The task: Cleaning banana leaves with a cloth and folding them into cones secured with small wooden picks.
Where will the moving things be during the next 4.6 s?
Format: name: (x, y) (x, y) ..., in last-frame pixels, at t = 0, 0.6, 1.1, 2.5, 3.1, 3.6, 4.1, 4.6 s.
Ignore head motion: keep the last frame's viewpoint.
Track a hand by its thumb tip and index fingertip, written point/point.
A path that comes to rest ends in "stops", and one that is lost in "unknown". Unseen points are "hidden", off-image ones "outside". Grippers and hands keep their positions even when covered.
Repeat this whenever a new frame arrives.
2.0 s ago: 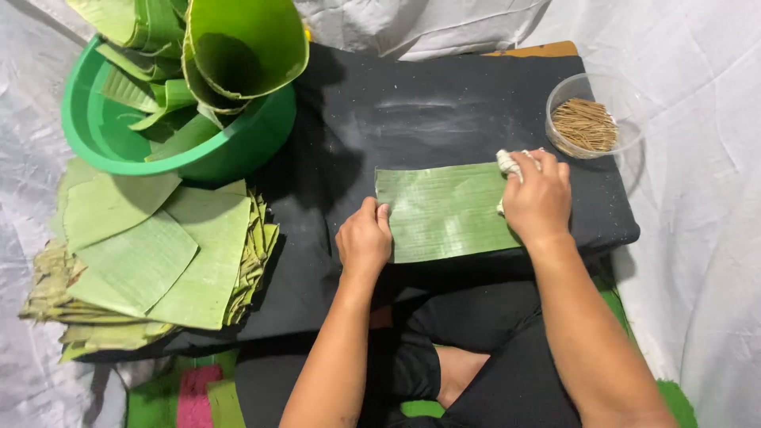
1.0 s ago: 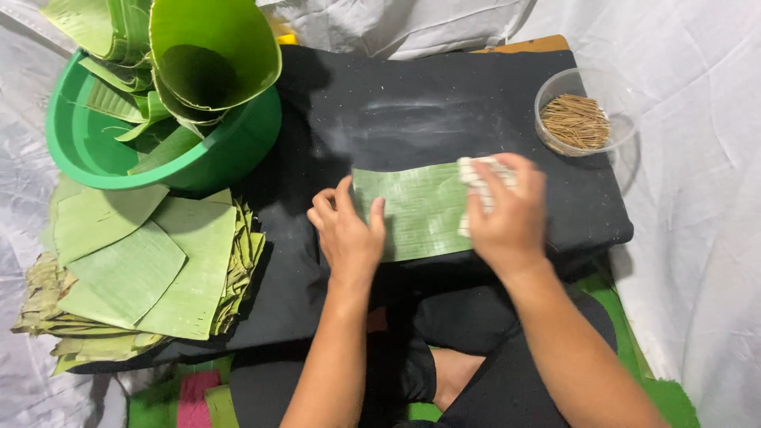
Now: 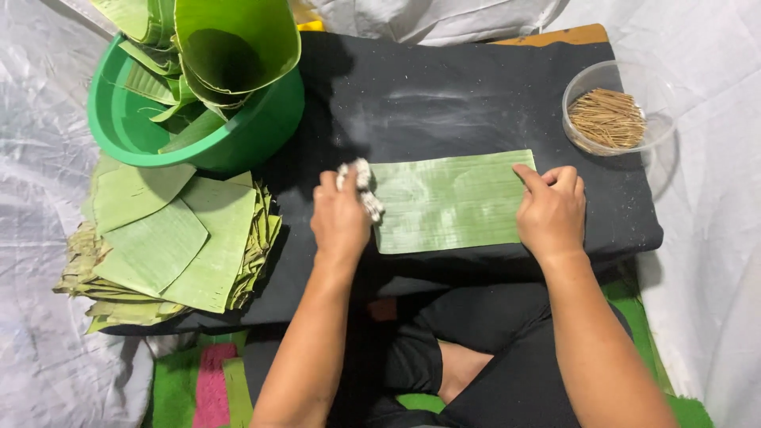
white checked cloth: (360, 188) (450, 178) (415, 164) (368, 201) (439, 209) (422, 188) (389, 192) (463, 183)
left hand: (354, 193)/(356, 173) (442, 184)/(449, 169) (402, 171)/(407, 158) (360, 208)/(360, 188) (431, 214)/(436, 197) (412, 197)/(416, 174) (381, 198)/(385, 184) (454, 189)/(458, 167)

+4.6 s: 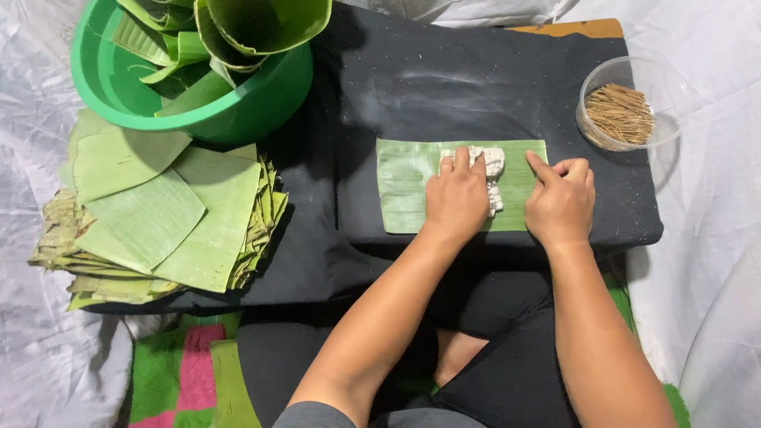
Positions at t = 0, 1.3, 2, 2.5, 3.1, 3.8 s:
white checked cloth: (483, 172) (387, 180) (397, 170) (492, 182) (480, 175) (372, 170)
left hand: (474, 178)/(479, 156) (385, 186)/(375, 166) (387, 177)/(385, 162) (484, 188)/(487, 169) (467, 182)/(477, 159) (365, 171)/(366, 168)

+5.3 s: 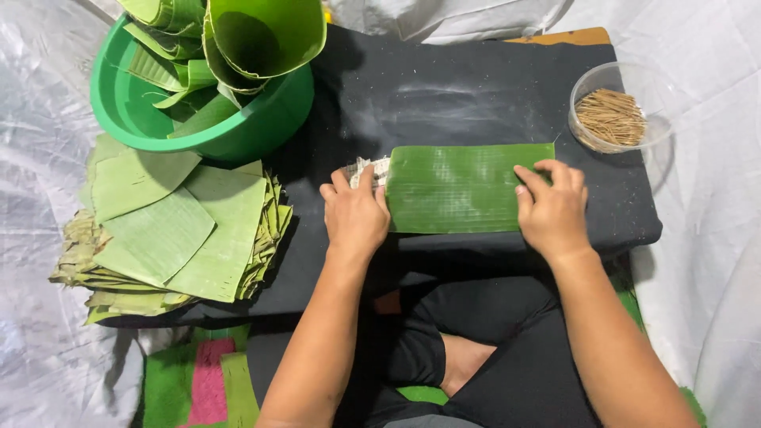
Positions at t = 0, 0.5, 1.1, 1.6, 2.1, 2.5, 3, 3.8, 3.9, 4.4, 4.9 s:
white checked cloth: (372, 175) (362, 136) (401, 187) (501, 173) (435, 150) (454, 163) (483, 165) (492, 177) (495, 183) (400, 178) (422, 196)
left hand: (382, 191)/(370, 171) (377, 152)/(364, 120) (400, 199)/(394, 179) (495, 181)/(496, 169) (422, 152)/(423, 144) (445, 166)/(448, 163) (474, 165)/(476, 156) (484, 179)/(485, 175) (486, 186)/(484, 181) (388, 180)/(387, 170) (412, 199)/(414, 188)

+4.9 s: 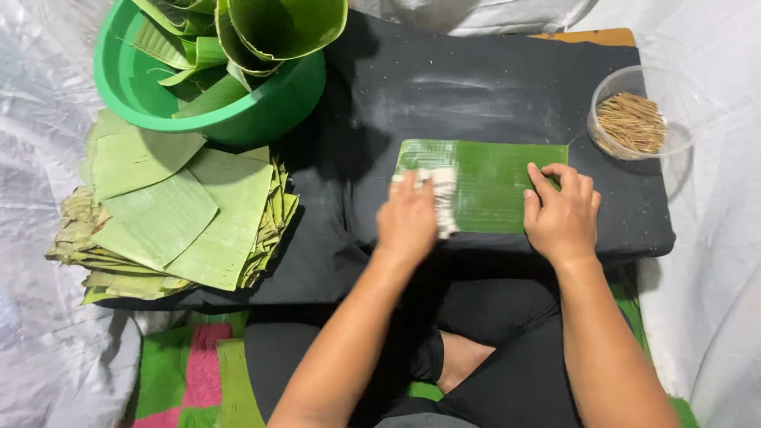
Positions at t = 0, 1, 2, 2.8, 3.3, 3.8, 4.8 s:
white checked cloth: (436, 194) (401, 195) (503, 183) (504, 169) (440, 179) (455, 169) (501, 183)
left hand: (426, 196)/(429, 184) (392, 197)/(393, 182) (495, 183)/(497, 166) (498, 171)/(499, 150) (438, 180)/(428, 156) (409, 203)/(411, 176) (414, 203)/(406, 176)
right hand: (529, 196)/(530, 170) (528, 198)/(529, 172) (532, 196)/(534, 173) (524, 196)/(528, 174) (524, 200)/(527, 176) (421, 195)/(417, 167) (466, 198)/(465, 175)

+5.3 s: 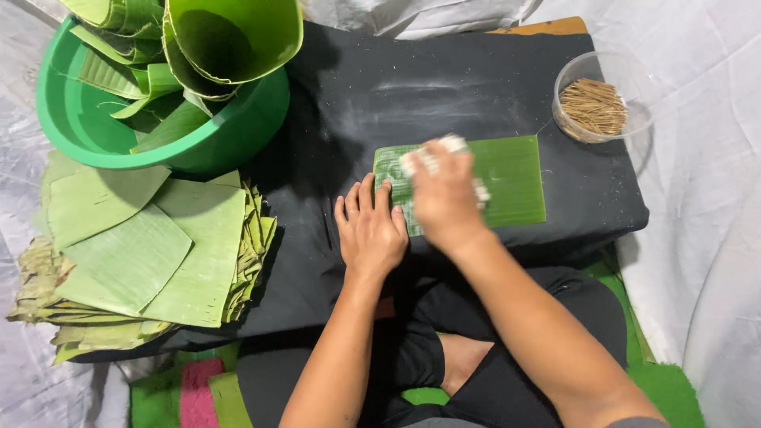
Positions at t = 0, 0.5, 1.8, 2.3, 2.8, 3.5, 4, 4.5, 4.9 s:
white checked cloth: (442, 164) (531, 152) (486, 173) (443, 173) (542, 165) (528, 169) (430, 165) (462, 157) (495, 172)
right hand: (418, 175)/(410, 163) (519, 154)/(514, 140) (454, 195)/(452, 169) (417, 191)/(412, 173) (525, 174)/(527, 155) (507, 182)/(507, 163) (406, 186)/(404, 163) (452, 172)/(440, 158) (476, 189)/(474, 168)

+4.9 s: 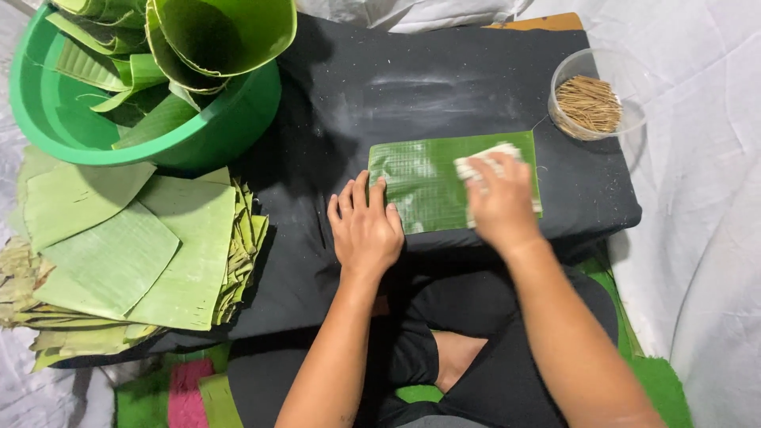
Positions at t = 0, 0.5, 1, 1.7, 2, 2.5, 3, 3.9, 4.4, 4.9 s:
rectangular banana leaf piece: (454, 182) (454, 182) (454, 182) (454, 182) (454, 182) (454, 182) (453, 181) (450, 192) (455, 195) (457, 240)
white checked cloth: (492, 169) (426, 190) (537, 163) (561, 168) (593, 184) stops
left hand: (392, 206)/(381, 182) (390, 208)/(381, 182) (394, 208)/(383, 182) (392, 206)/(380, 180) (394, 207)/(383, 181) (410, 246)/(387, 194) (397, 225)/(400, 215) (371, 191)/(355, 165) (356, 190)/(383, 175) (448, 185)/(448, 185)
right hand: (471, 185)/(469, 165) (403, 215)/(394, 193) (529, 170)/(529, 148) (549, 174)/(548, 154) (518, 212)/(519, 188) (491, 223)/(504, 196) (479, 231)/(496, 196) (510, 174)/(522, 141) (522, 161)/(527, 147) (499, 214)/(488, 234)

